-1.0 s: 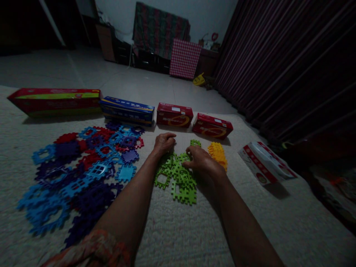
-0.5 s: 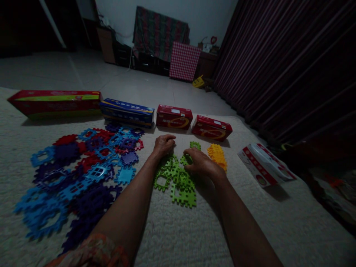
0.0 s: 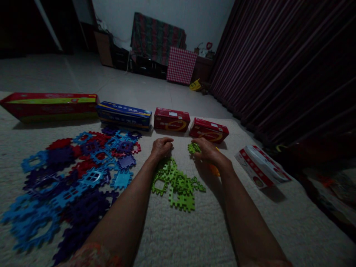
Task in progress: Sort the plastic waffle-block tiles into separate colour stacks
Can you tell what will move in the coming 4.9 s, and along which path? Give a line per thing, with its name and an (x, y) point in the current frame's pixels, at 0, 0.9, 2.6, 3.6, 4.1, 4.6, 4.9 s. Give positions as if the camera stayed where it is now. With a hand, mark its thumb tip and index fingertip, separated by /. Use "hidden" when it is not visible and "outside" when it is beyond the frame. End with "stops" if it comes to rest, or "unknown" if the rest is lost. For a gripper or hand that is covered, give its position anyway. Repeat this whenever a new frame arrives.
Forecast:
left hand: (170, 144)/(173, 141) (166, 140)/(167, 136) (158, 136)/(158, 131) (160, 137)/(159, 132) (159, 136)/(160, 132) (158, 136)/(158, 131) (156, 136)/(156, 131)

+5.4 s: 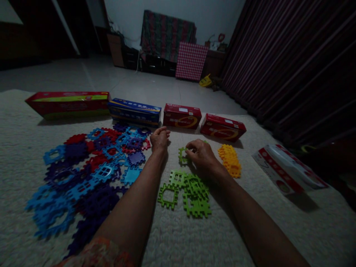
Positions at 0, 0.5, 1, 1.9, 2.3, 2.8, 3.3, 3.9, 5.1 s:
green arch-window tile: (184, 156) (185, 159) (203, 143) (203, 145) (203, 145) (203, 145) (203, 145) hidden hidden
green four-pane window tile: (178, 179) (178, 179) (178, 179) (178, 179) (175, 176) (188, 161) (191, 156) (204, 144) (203, 144)
green lattice waffle tile: (195, 185) (195, 185) (195, 185) (195, 185) (195, 185) (195, 185) (195, 185) (195, 185) (182, 167)
right hand: (188, 151)/(185, 150) (191, 165)/(182, 159) (210, 146)/(201, 136) (182, 188)/(174, 173) (177, 181)/(169, 169) (194, 165)/(187, 155) (197, 162)/(187, 152) (207, 150)/(201, 138) (178, 184)/(180, 160)

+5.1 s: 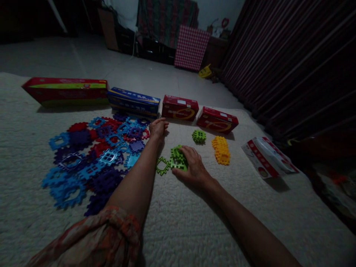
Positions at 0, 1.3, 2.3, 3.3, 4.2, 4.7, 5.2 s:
green lattice waffle tile: (179, 155) (201, 134) stops
green cut-out waffle tile: hidden (181, 157) (185, 154) (191, 146) hidden hidden (197, 150)
right hand: (175, 169)/(177, 149) (204, 138)/(203, 127) (187, 162)/(180, 151) (197, 145)/(195, 149) unknown

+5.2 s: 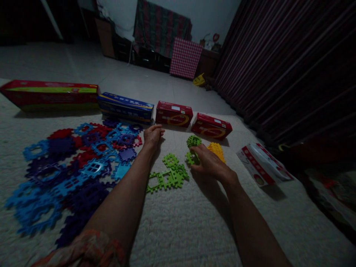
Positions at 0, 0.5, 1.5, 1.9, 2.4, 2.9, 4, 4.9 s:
green cut-out waffle tile: (192, 158) (194, 146) (192, 145) (195, 144) (195, 144) (195, 144) hidden hidden
green square waffle tile: (171, 160) (171, 160) (171, 160) (171, 160) (173, 163) (175, 164) (197, 150) (196, 151)
right hand: (192, 161)/(189, 149) (192, 152)/(195, 141) (188, 151)/(186, 146) (174, 159)/(167, 151) (178, 159)/(178, 160) (185, 167)/(173, 160) (201, 158)/(195, 145) (175, 191)/(164, 177)

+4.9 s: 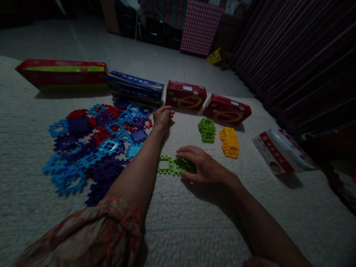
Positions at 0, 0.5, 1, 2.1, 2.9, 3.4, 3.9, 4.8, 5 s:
green window waffle tile: (178, 167) (184, 160) (210, 134) (209, 133) (209, 133) (209, 133) (209, 133) hidden hidden
green round-hole frame tile: (164, 165) (164, 165) (164, 165) (164, 165) (182, 146) (186, 148) (190, 145) (211, 138) (214, 140)
right hand: (185, 172)/(175, 158) (186, 165)/(179, 153) (207, 143)/(206, 129) (193, 152)/(188, 144) (186, 149)/(182, 148) (189, 149)/(188, 141) (184, 150)/(185, 136) (211, 149)/(206, 133) (203, 153)/(197, 143)

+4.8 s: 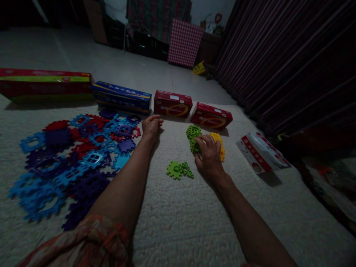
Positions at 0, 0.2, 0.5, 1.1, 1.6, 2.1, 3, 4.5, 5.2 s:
green solid square tile: (175, 170) (175, 170) (174, 170) (168, 167) (197, 147) stops
green triangular tile: (186, 171) (186, 171) (186, 171) (186, 171) (186, 171) (186, 171) (181, 166) (195, 175) (199, 159)
right hand: (199, 154)/(193, 139) (192, 159)/(185, 149) (178, 177)/(173, 162) (171, 176)/(165, 163) (199, 154)/(196, 139) (201, 156)/(195, 141) (184, 166)/(185, 165) (200, 169)/(197, 169) (205, 156)/(202, 154)

